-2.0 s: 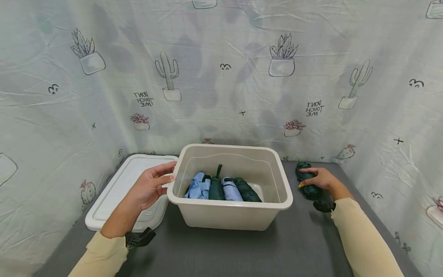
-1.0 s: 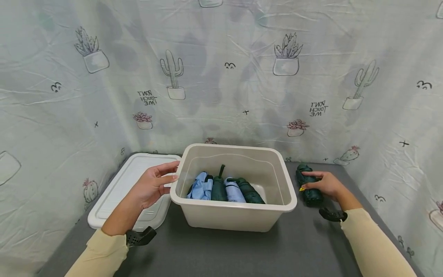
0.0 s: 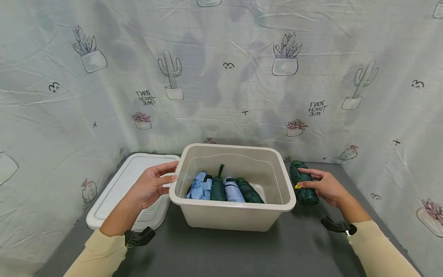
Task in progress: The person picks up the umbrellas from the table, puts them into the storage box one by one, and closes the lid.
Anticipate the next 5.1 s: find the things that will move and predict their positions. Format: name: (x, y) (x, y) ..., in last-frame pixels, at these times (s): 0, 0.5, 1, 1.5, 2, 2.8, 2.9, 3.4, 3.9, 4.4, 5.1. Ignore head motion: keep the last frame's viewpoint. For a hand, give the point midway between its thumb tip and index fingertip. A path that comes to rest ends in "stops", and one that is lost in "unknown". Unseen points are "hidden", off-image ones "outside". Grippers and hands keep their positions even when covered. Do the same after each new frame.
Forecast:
dark green folded umbrella: (303, 183) (305, 174) (301, 168) (283, 169) (266, 171) (253, 181) (253, 183) (251, 186) (245, 189) stops
right hand: (298, 177) (299, 166) (296, 159) (276, 158) (257, 164) (243, 176) (242, 177) (241, 184) (245, 179) (252, 172) (265, 175)

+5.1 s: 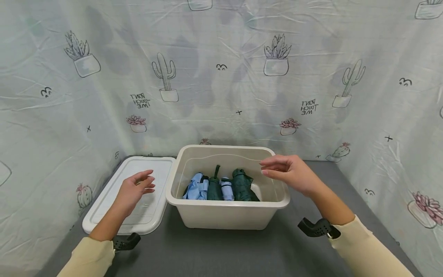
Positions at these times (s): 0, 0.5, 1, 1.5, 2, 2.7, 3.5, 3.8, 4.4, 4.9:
white box lid with grey handle: (134, 192) (134, 192) (134, 192) (134, 192) (134, 192) (134, 191) (135, 192) (135, 193) (133, 184) (136, 172)
left hand: (149, 175) (141, 177) (136, 183) (135, 186) (133, 187) (133, 188) (138, 188) (139, 189) (134, 180) (135, 168)
right hand: (260, 170) (271, 183) (273, 206) (275, 210) (278, 209) (278, 210) stops

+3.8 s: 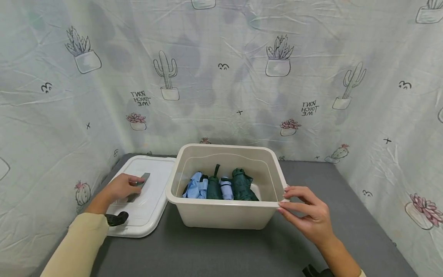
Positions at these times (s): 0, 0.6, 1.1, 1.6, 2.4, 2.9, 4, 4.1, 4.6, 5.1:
white box lid with grey handle: (135, 191) (134, 181) (138, 170) (156, 164) (204, 165) (216, 165) (227, 169) stops
left hand: (138, 187) (134, 178) (136, 166) (153, 160) (200, 163) (214, 164) (227, 170) (227, 170) (228, 172) (219, 169)

